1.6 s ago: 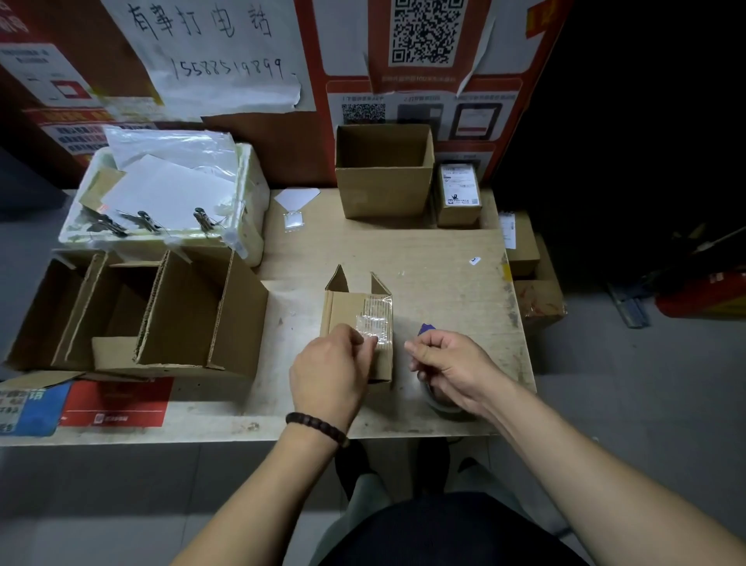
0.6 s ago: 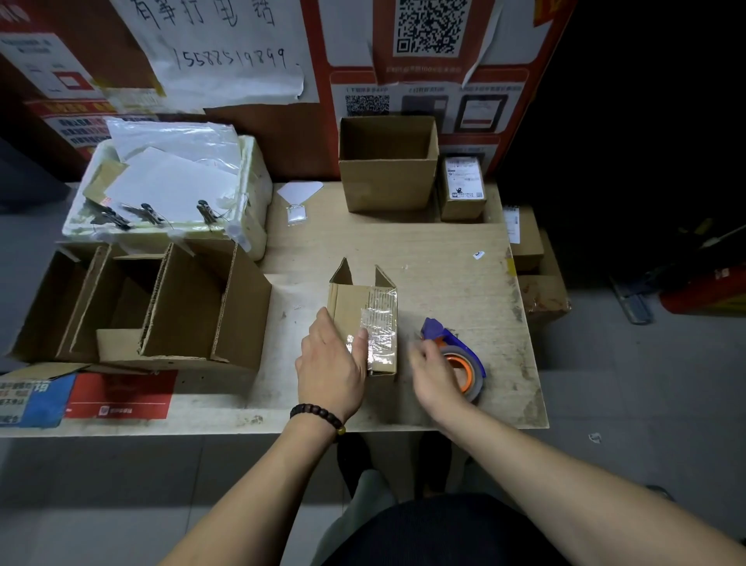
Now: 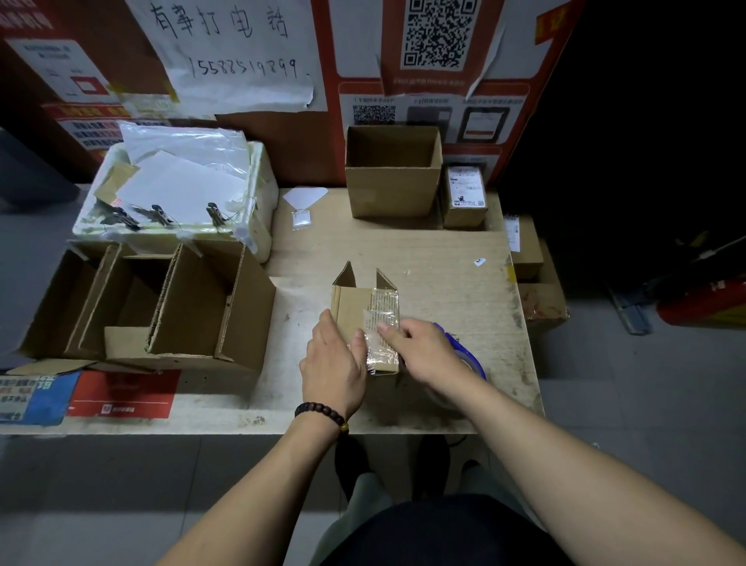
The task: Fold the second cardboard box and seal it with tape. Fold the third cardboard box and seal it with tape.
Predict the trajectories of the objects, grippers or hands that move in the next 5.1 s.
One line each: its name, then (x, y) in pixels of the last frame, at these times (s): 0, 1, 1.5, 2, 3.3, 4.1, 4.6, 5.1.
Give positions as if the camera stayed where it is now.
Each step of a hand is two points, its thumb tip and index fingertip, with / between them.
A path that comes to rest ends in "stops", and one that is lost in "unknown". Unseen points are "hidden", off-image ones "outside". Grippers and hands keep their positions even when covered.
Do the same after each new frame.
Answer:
small cardboard box with open flaps: (366, 323) (370, 321) (367, 320) (357, 320) (361, 307) (373, 268) (393, 215) (396, 215)
left hand: (365, 327)/(334, 313) (382, 332)/(345, 320) (377, 332)/(339, 317) (387, 342)/(328, 298) (298, 322)/(311, 315) (326, 314)/(329, 276) (349, 263)/(355, 223) (350, 295)/(350, 278)
right hand: (379, 321)/(404, 348) (385, 278)/(392, 309) (379, 286)/(386, 307) (399, 328)/(403, 340) (425, 315)/(427, 298) (415, 300)/(406, 283) (427, 256)/(428, 229) (419, 284)/(423, 271)

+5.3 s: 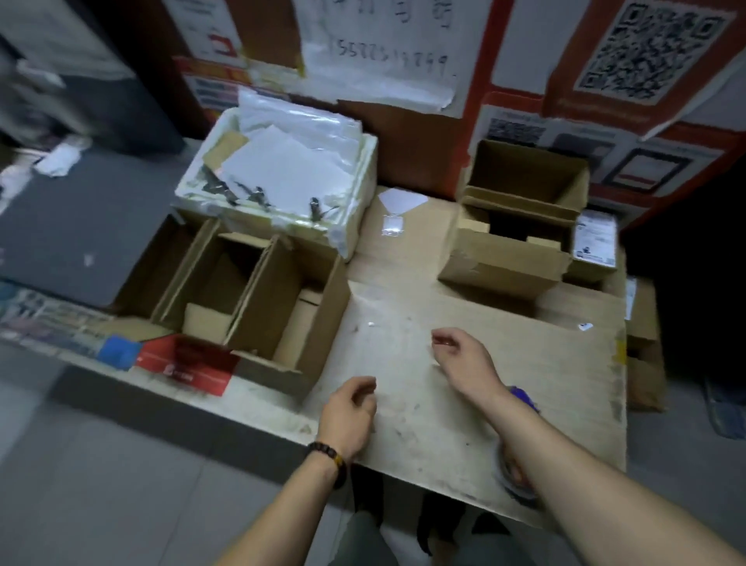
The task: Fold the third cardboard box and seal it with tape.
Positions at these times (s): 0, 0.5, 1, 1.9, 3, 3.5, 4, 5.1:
plain brown cardboard box: (291, 309) (284, 309) (312, 327) (444, 376) (456, 381) (464, 389) stops
blue and orange tape dispenser: (521, 449) (521, 449) (521, 449) (521, 449) (542, 478) outside stops
left hand: (371, 400)/(379, 385) (299, 388)/(272, 382) (321, 401)/(288, 383) (463, 447)/(397, 368) (488, 431)/(419, 372) (435, 381)/(426, 382) (484, 433)/(437, 367) (487, 436)/(440, 383)
right hand: (436, 352)/(430, 337) (333, 297)/(330, 264) (365, 321)/(363, 295) (421, 422)/(468, 361) (530, 450)/(540, 431) (508, 397)/(505, 386) (491, 408)/(493, 391) (468, 344)/(485, 375)

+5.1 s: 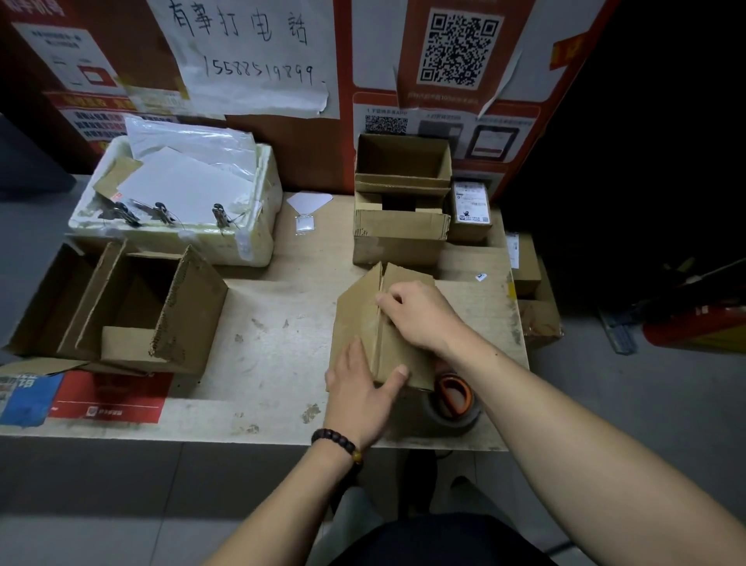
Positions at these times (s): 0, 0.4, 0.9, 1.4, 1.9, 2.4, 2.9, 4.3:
plain brown cardboard box: (382, 327) (380, 335) (356, 323) (358, 318) (355, 332) (366, 327) stops
blue and orange tape dispenser: (450, 394) (450, 394) (450, 394) (450, 394) (465, 418) (481, 359) (479, 348) (452, 378)
left hand: (405, 364)/(365, 337) (335, 328)/(305, 309) (332, 305)/(300, 297) (353, 306)/(341, 278) (349, 322)/(334, 296) (375, 301)/(361, 296) (413, 324)/(412, 333) (409, 311)/(406, 321)
right hand: (378, 295)/(396, 316) (382, 303)/(395, 287) (375, 314)/(394, 323) (421, 353)/(414, 349) (459, 411)/(472, 389) (457, 371)/(458, 307) (459, 365)/(465, 300) (444, 311)/(427, 309)

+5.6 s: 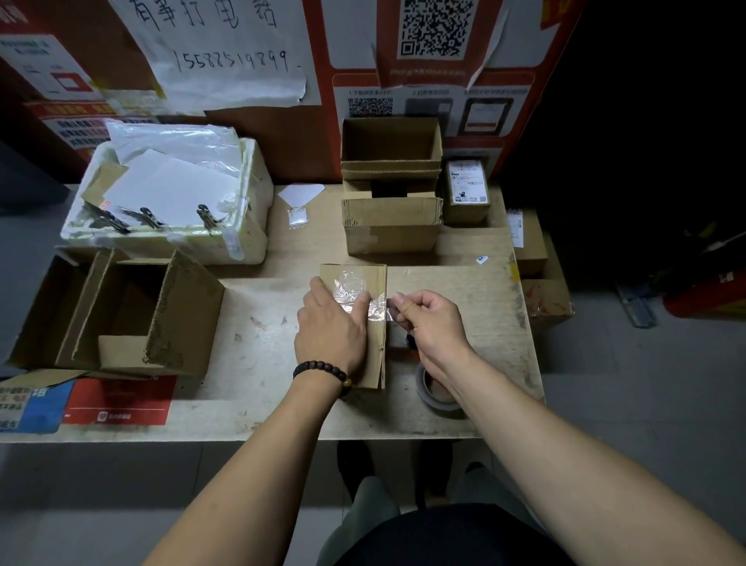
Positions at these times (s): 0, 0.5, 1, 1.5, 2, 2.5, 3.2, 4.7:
blue and orange tape dispenser: (439, 379) (439, 379) (439, 379) (439, 379) (439, 379) (439, 358) (448, 319) (443, 363)
left hand: (363, 291)/(324, 286) (353, 287)/(325, 284) (352, 290)/(325, 287) (349, 289)/(323, 284) (352, 286)/(329, 282) (350, 291)/(328, 294) (397, 296)/(397, 309) (388, 297)/(385, 308)
right hand: (396, 299)/(397, 308) (385, 293)/(386, 308) (373, 291)/(386, 325) (369, 290)/(386, 318) (432, 335)/(429, 317) (444, 358)/(455, 337) (467, 340)/(448, 277) (398, 303)/(389, 302)

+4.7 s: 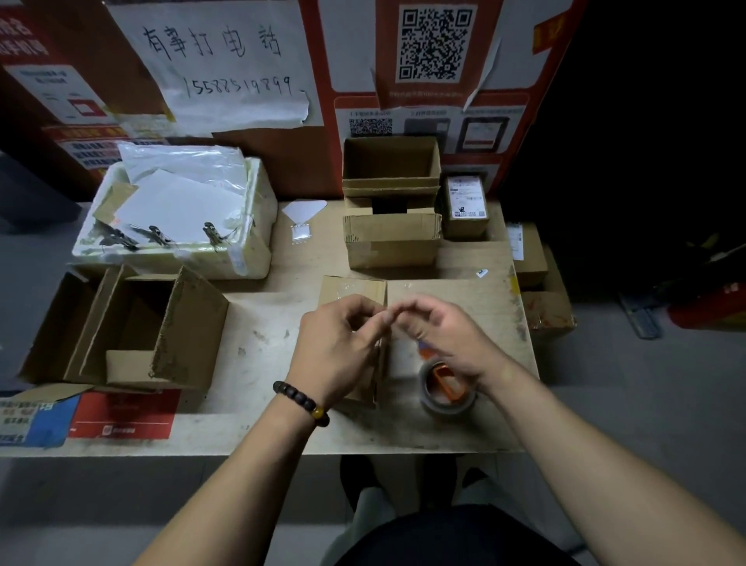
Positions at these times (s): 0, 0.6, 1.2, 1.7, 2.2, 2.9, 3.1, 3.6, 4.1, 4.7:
blue and orange tape dispenser: (446, 377) (446, 377) (446, 377) (446, 377) (446, 377) (446, 377) (446, 377) (444, 378) (459, 337) (444, 344)
left hand: (388, 312)/(384, 323) (364, 323)/(349, 343) (378, 326)/(322, 321) (359, 319)/(328, 324) (344, 320)/(327, 319) (356, 332)/(332, 323) (357, 330)/(333, 321) (359, 330)/(334, 320) (385, 291)/(402, 321) (385, 315)/(392, 344)
right hand: (398, 318)/(389, 316) (392, 331)/(392, 346) (384, 337)/(381, 348) (390, 329)/(387, 346) (366, 327)/(388, 356) (370, 334)/(389, 360) (379, 341)/(390, 357) (455, 381)/(468, 365) (474, 367)/(462, 293) (471, 359)/(446, 303)

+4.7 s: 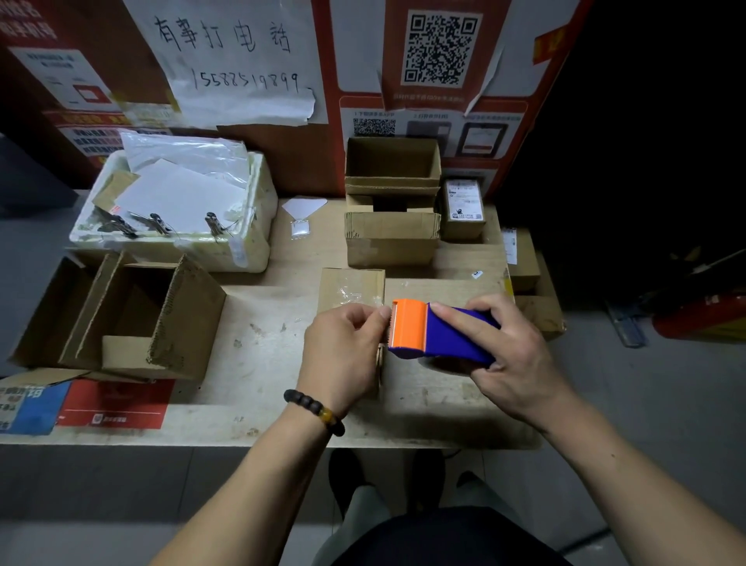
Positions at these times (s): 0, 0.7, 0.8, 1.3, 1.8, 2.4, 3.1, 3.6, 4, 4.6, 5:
plain brown cardboard box: (351, 326) (351, 326) (351, 326) (351, 326) (350, 331) (351, 331) (352, 329) (354, 327) (351, 330) (372, 314) (365, 322)
blue and orange tape dispenser: (443, 334) (455, 380) (446, 385) (444, 391) stops
left hand: (387, 305)/(393, 333) (383, 291)/(388, 309) (381, 297)/(386, 318) (368, 303)/(375, 323) (365, 329)/(351, 339) (361, 331)/(321, 313) (351, 319)/(330, 330) (350, 320)/(331, 331) (352, 311)/(323, 331) (340, 305)/(346, 300) (307, 300)/(313, 317)
right hand: (467, 350)/(446, 295) (458, 372)/(445, 338) (454, 384)/(442, 348) (386, 327)/(384, 328) (397, 332)/(399, 338) (386, 334)/(383, 343) (368, 337)/(395, 367) (372, 295)/(395, 324) (375, 321)/(389, 331) (412, 312)/(398, 321) (430, 311)/(436, 284)

